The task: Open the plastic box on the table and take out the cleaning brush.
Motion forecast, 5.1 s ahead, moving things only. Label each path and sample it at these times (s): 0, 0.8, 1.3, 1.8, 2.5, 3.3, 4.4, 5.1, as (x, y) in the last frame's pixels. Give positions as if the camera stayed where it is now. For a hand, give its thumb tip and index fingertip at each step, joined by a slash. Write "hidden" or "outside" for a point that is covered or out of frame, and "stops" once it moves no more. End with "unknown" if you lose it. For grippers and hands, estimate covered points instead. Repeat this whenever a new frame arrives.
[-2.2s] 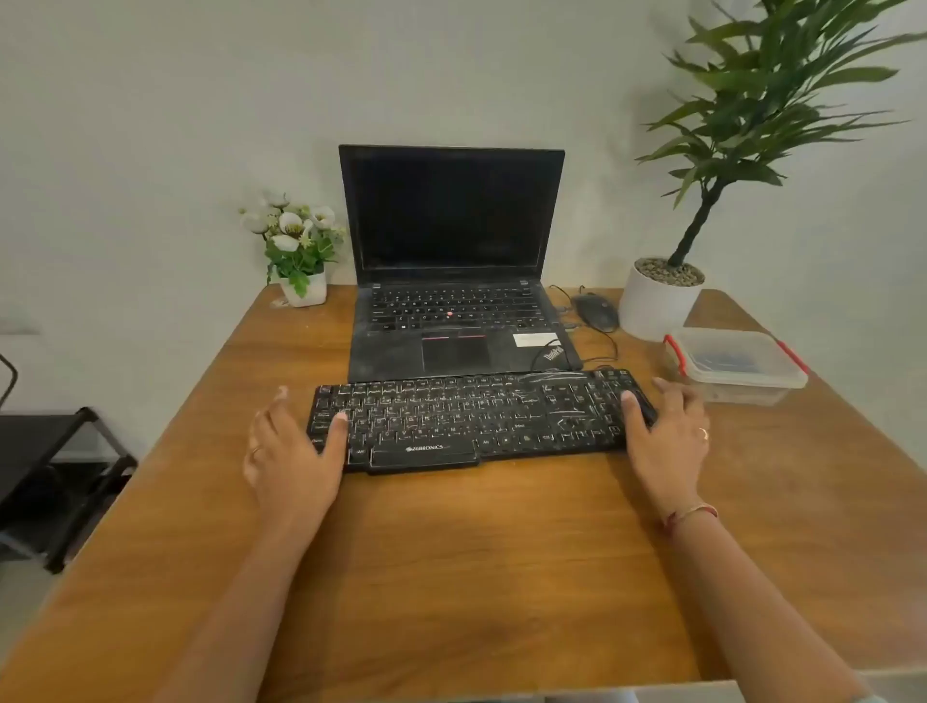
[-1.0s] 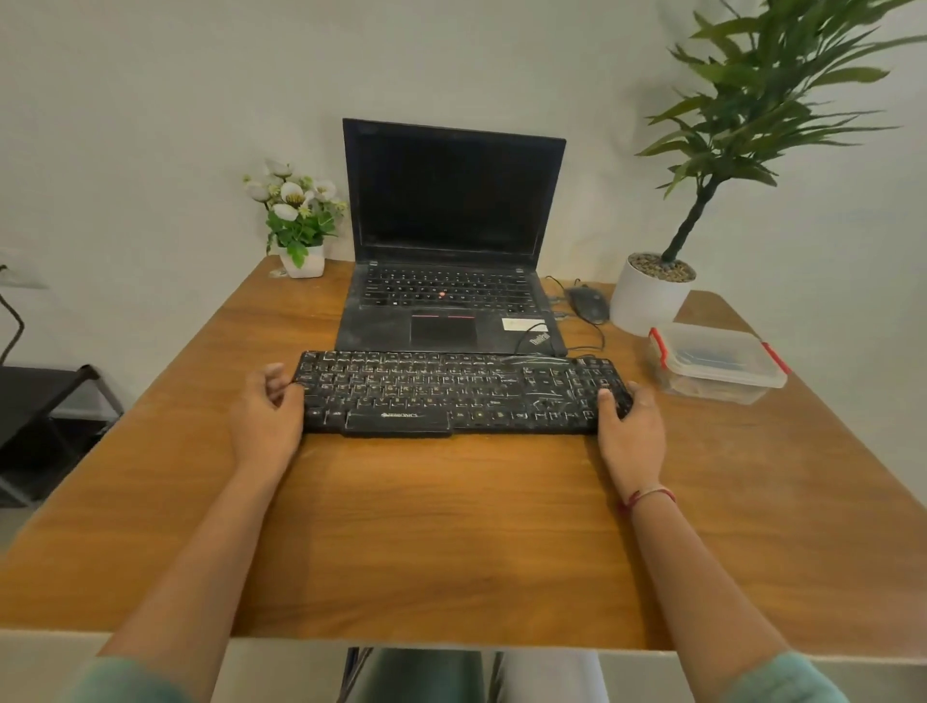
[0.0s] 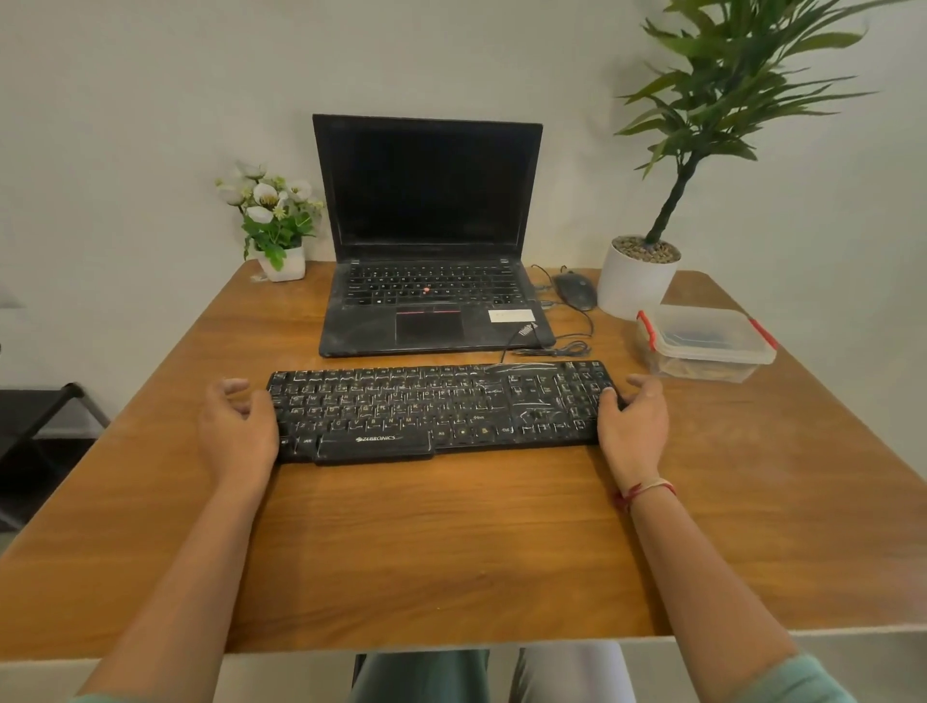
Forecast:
black external keyboard: (439, 412) (435, 411) (435, 411) (437, 410) (432, 433) stops
clear plastic box with red latches: (702, 355) (702, 346) (703, 345) (703, 347) (703, 347) (711, 370) (715, 389) (718, 387)
clear plastic lid: (705, 333) (706, 330) (707, 331) (707, 330) (707, 330) (715, 348) (717, 367) (722, 364)
left hand: (256, 390)/(245, 381) (529, 432)/(522, 397) (529, 441)/(523, 406) (325, 403)/(250, 398) (364, 410)/(306, 380) (669, 392)/(640, 346) (668, 371)/(659, 361) (658, 407)/(655, 361)
right hand: (610, 388)/(630, 377) (684, 358)/(687, 338) (703, 364)/(686, 347) (597, 382)/(606, 406) (653, 360)/(662, 357) (730, 381)/(708, 347) (806, 370)/(788, 376) (671, 379)/(672, 366)

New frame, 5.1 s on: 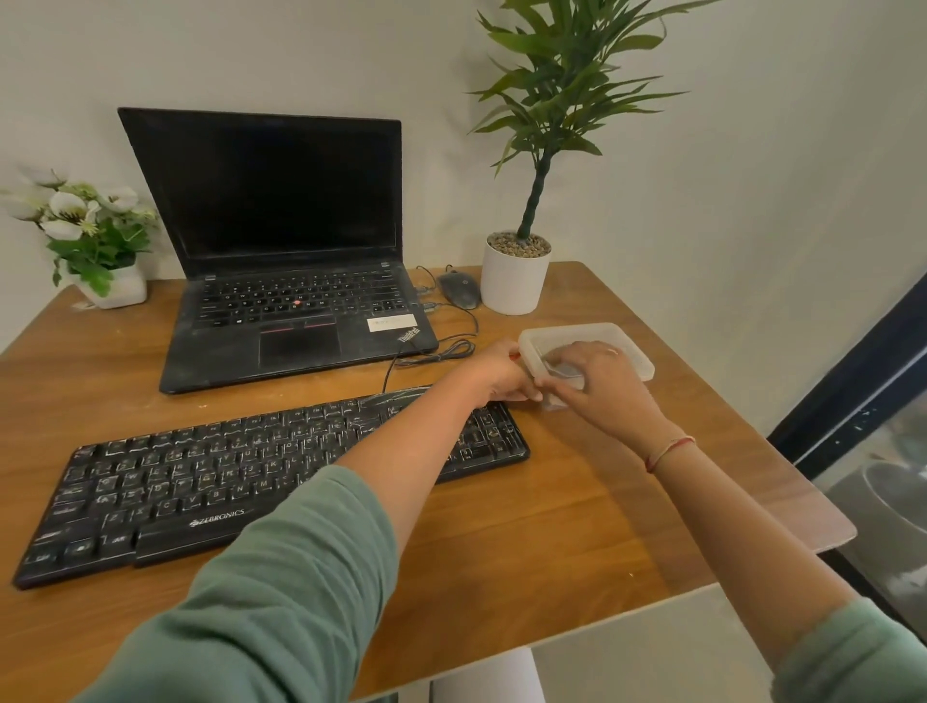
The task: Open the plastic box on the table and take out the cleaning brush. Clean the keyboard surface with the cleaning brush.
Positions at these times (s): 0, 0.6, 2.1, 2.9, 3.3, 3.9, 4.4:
clear plastic box with red latches: (584, 375) (581, 374) (574, 365) stops
clear plastic lid: (587, 352) (585, 352) (631, 429) (622, 432) stops
black cleaning brush: hidden hidden (568, 358) (568, 358) (569, 360) (563, 339) (398, 382)
left hand: (536, 400)/(532, 354) (537, 402)/(526, 364) (540, 396)/(516, 360) (444, 412)/(437, 371) (298, 489)/(291, 442) (364, 447)/(359, 408) (437, 486)/(373, 363)
right hand: (543, 372)/(545, 358) (544, 388)/(539, 371) (706, 421)/(701, 427) (595, 327)/(579, 324) (536, 356)/(550, 327) (539, 336)/(565, 330) (358, 410)/(400, 336)

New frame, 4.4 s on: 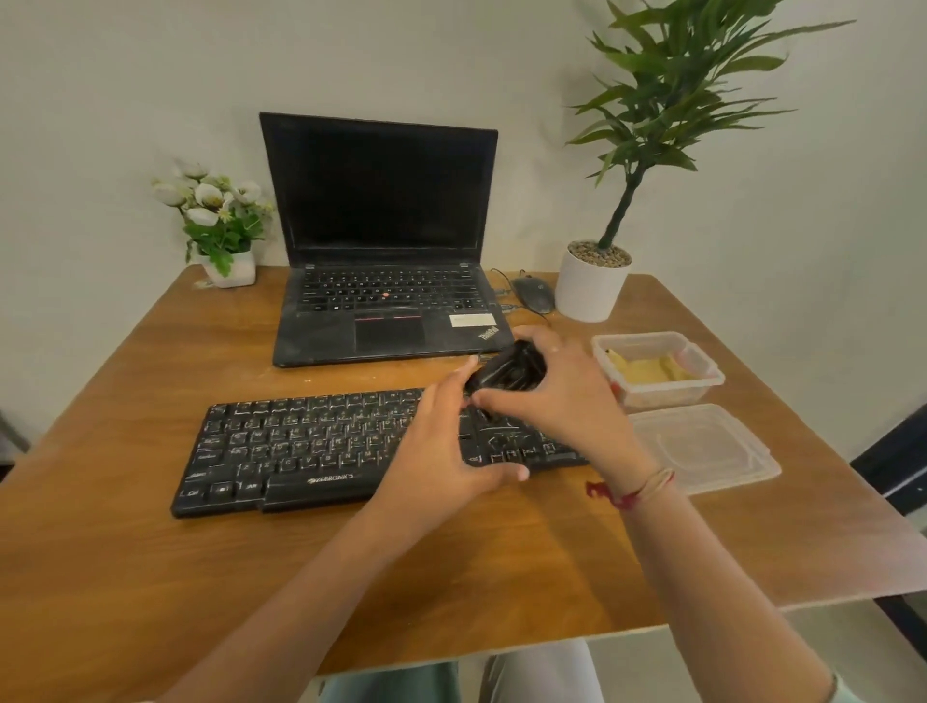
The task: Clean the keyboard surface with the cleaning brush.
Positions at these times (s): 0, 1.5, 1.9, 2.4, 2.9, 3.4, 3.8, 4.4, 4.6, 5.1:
black cleaning brush: (505, 373) (455, 385) (433, 410) (375, 387) (274, 373) (236, 364) (213, 368) (222, 362) (201, 389) (230, 365)
left hand: (541, 471)/(482, 354) (468, 410)/(437, 356) (414, 485)/(362, 353) (232, 524)/(198, 385) (231, 532)/(198, 389) (212, 526)/(195, 381) (197, 531)/(183, 376) (206, 525)/(180, 372) (206, 523)/(199, 379) (200, 533)/(220, 399)
right hand: (470, 395)/(504, 331) (432, 397)/(430, 378) (407, 424)/(421, 398) (352, 392)/(372, 372) (246, 396)/(266, 365) (221, 392)/(239, 364) (201, 398)/(221, 373) (209, 391)/(230, 367) (188, 420)/(199, 392) (216, 396)/(235, 369)

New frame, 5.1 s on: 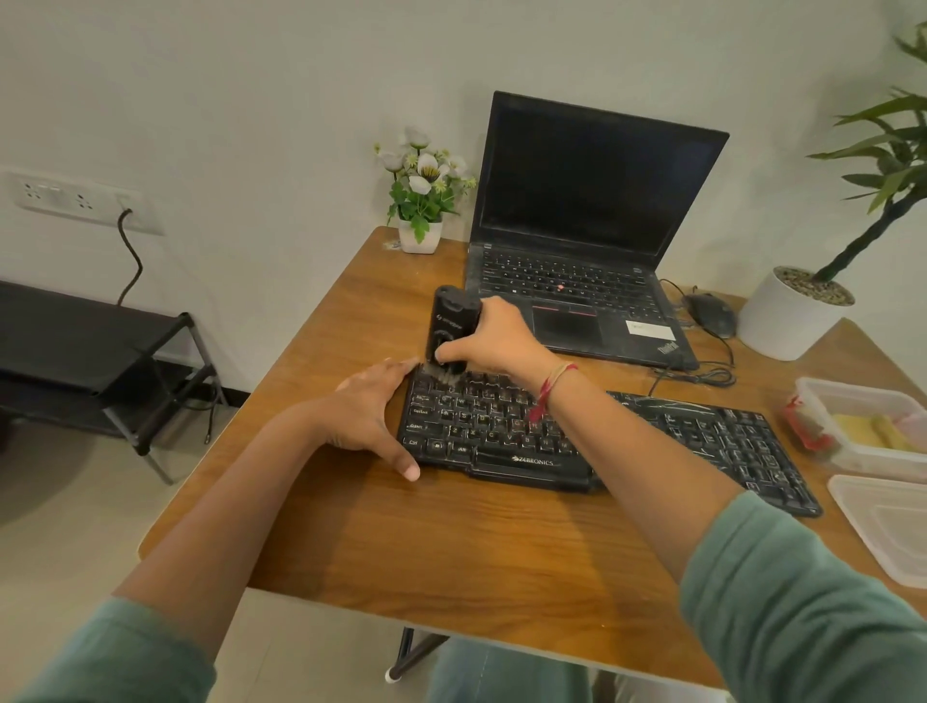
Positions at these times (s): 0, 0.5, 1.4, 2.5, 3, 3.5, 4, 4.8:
black cleaning brush: (452, 330) (445, 331) (462, 332) (463, 331) (440, 352) (480, 342) (483, 351) (460, 348)
right hand: (436, 356)/(451, 335) (429, 356)/(447, 339) (446, 361)/(462, 344) (442, 355)/(465, 347) (425, 375)/(444, 361) (460, 363)/(476, 349) (464, 369)/(480, 354) (440, 369)/(463, 361)

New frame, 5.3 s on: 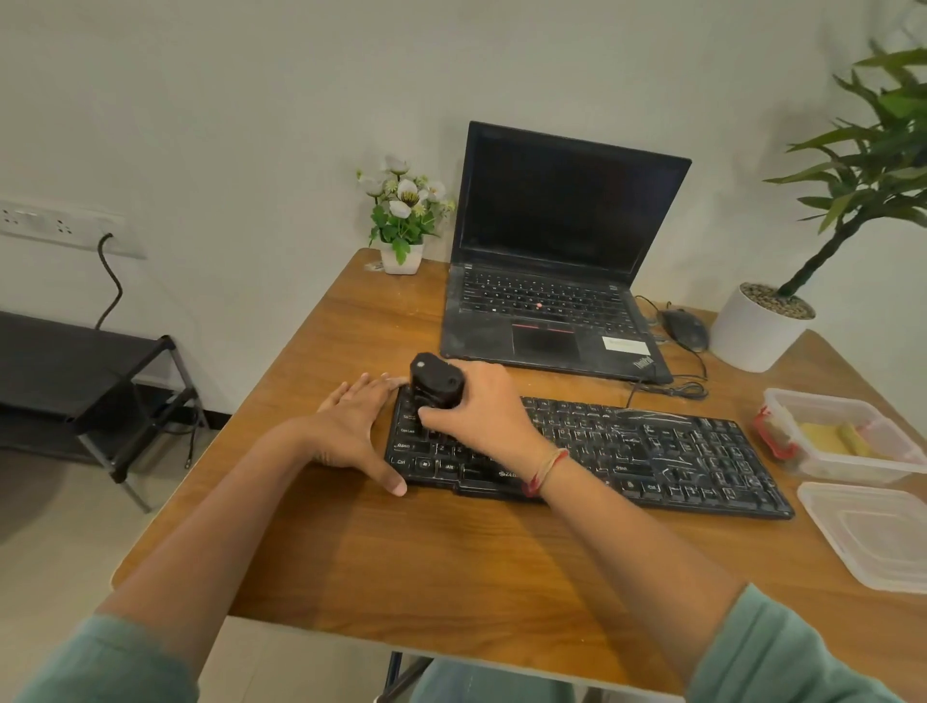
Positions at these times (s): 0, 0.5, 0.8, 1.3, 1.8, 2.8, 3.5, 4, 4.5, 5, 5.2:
black cleaning brush: (436, 387) (483, 365) (473, 372) (470, 376) (470, 381) (493, 382) (525, 374) (498, 385) (537, 364) (523, 375) (560, 370)
right hand: (422, 413)/(440, 406) (461, 385)/(480, 376) (454, 392)/(470, 380) (452, 397)/(471, 387) (454, 399)/(470, 385) (477, 407)/(489, 388) (504, 388)/(514, 368) (483, 406)/(495, 379) (519, 379)/(532, 373) (506, 395)/(521, 385) (541, 380)/(555, 380)

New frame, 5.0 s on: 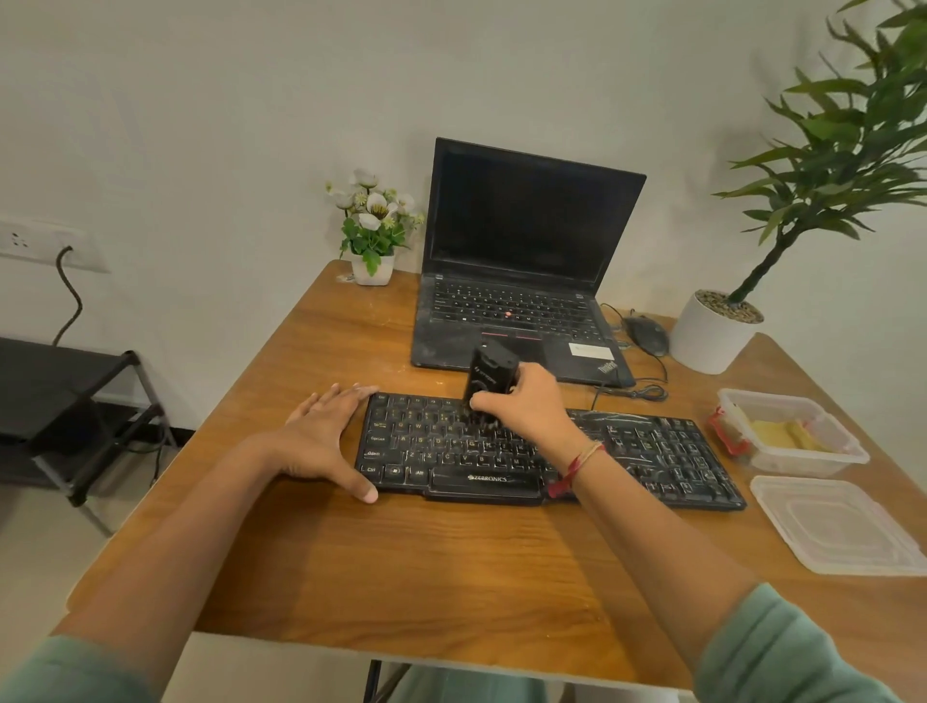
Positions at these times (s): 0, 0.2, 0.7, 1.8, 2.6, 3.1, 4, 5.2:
black cleaning brush: (490, 381) (525, 375) (498, 389) (509, 383) (523, 377) (557, 381) (538, 396) (572, 391)
right hand: (474, 401)/(487, 391) (507, 385)/(520, 384) (481, 407)/(495, 392) (489, 395)/(503, 387) (504, 393)/(515, 389) (536, 395)/(548, 394) (517, 403)/(529, 387) (550, 406)/(564, 394)

